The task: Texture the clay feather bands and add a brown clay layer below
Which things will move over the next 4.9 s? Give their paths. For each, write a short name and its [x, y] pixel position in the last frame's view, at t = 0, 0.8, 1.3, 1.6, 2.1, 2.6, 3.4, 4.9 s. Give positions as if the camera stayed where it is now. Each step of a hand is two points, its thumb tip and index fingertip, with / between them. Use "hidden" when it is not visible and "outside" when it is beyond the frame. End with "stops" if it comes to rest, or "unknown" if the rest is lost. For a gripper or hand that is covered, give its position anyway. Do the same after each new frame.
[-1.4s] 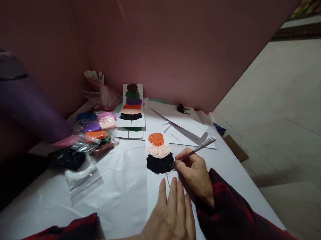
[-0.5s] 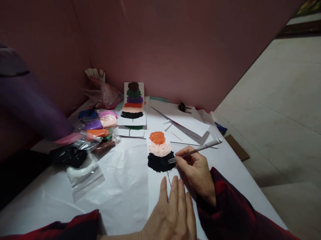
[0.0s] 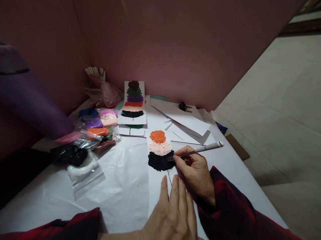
wooden toothpick: [177, 135] [177, 135] [177, 135] hidden hidden hidden [178, 135] [166, 158]
left hand: [211, 234]/[191, 192] [209, 235]/[191, 193] [205, 235]/[190, 191] [208, 236]/[190, 192] [191, 212]/[189, 191] [190, 209]/[189, 191] [190, 210]/[189, 192] [206, 231]/[191, 191]
right hand: [174, 155]/[175, 157] [195, 141]/[184, 137] [188, 136]/[181, 132] [181, 135]/[177, 137] [185, 137]/[179, 136] [181, 137]/[176, 136] [180, 136]/[176, 138] [171, 158]/[170, 160]

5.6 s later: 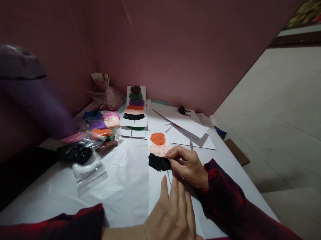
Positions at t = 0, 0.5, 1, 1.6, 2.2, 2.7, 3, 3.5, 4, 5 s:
wooden toothpick: [166, 157] [165, 158] [166, 160] [168, 163] [169, 167] [169, 170] [170, 172] [175, 166] [171, 169] [184, 148]
right hand: [170, 159]/[169, 161] [171, 160]/[170, 162] [172, 161]/[171, 164] [174, 163]/[173, 167] [175, 166]/[175, 171] [175, 168]/[176, 173] [176, 170]/[177, 174] [181, 163]/[184, 168] [176, 167]/[178, 171] [188, 149]/[192, 150]

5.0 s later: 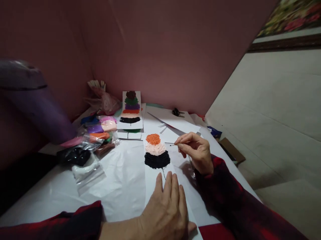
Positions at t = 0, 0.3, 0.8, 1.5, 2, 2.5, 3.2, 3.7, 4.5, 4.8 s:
metal fork: [179, 143] [179, 143] [179, 143] [179, 143] [179, 143] [197, 169] [202, 173] [212, 162] [198, 163] [198, 164]
wooden toothpick: [175, 145] [177, 151] [181, 138] [180, 135] hidden hidden hidden hidden hidden hidden
left hand: [199, 222]/[183, 187] [169, 161]/[169, 166] [163, 157]/[161, 167] [155, 154]/[161, 156] [155, 148]/[151, 156] [156, 150]/[156, 155] [154, 149]/[157, 153] [155, 151]/[158, 153] stops
right hand: [179, 145]/[182, 146] [181, 149]/[186, 150] [187, 144]/[188, 147] [185, 139]/[177, 136] [188, 160]/[194, 165] [185, 149]/[182, 148] [182, 153]/[181, 144] [188, 143]/[181, 145] [177, 147]/[181, 153] [176, 149]/[180, 153]

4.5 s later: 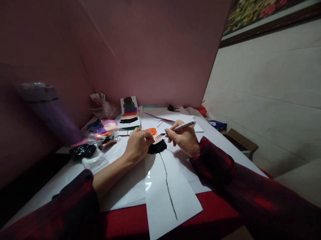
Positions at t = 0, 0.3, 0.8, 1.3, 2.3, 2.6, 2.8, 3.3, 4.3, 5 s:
left hand: [150, 139]/[154, 141] [150, 137]/[155, 140] [149, 137]/[154, 139] [149, 137]/[153, 139] [177, 172]/[173, 175] stops

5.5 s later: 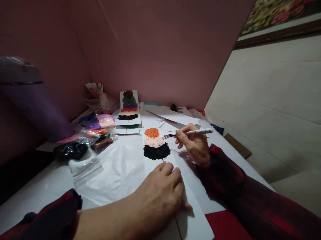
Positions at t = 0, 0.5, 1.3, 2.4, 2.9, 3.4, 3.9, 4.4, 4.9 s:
metal fork: [187, 133] [191, 131] [184, 131] [173, 147] [173, 147] [173, 147] [174, 145] [168, 136] [154, 148]
left hand: [194, 203]/[177, 190] [195, 230]/[189, 178] [194, 220]/[191, 180] [198, 210]/[177, 186] [197, 209]/[176, 187] [196, 211]/[176, 188] [193, 205]/[177, 186] [186, 186]/[180, 178] [162, 148]/[165, 140]
right hand: [176, 130]/[179, 136] [179, 127]/[182, 133] [178, 126]/[171, 129] [174, 136]/[167, 134] [176, 129]/[175, 139] [167, 118]/[170, 125] [175, 145]/[173, 144] [169, 137]/[163, 134] [171, 154]/[168, 156]

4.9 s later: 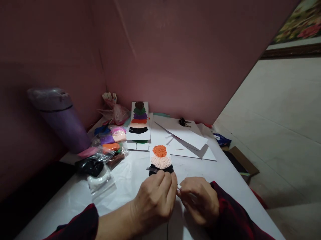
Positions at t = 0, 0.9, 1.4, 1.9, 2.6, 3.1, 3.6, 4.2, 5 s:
metal fork: [166, 177] [155, 158] [143, 146] [144, 146] [146, 147] [148, 148] [148, 148] [148, 149] [148, 151]
left hand: [175, 184]/[177, 174] [159, 161]/[162, 164] [150, 144]/[147, 147] [150, 144]/[147, 146] [152, 146]/[149, 148] [154, 148]/[151, 150] [153, 147]/[151, 151] [152, 147]/[151, 150] [153, 151]/[156, 153]
right hand: [182, 192]/[180, 194] [174, 184]/[169, 185] [169, 190]/[167, 196] [168, 189]/[167, 196] [168, 189]/[166, 195] [168, 189]/[167, 195] [168, 189]/[166, 195] [168, 190]/[166, 196] [170, 188]/[168, 191]

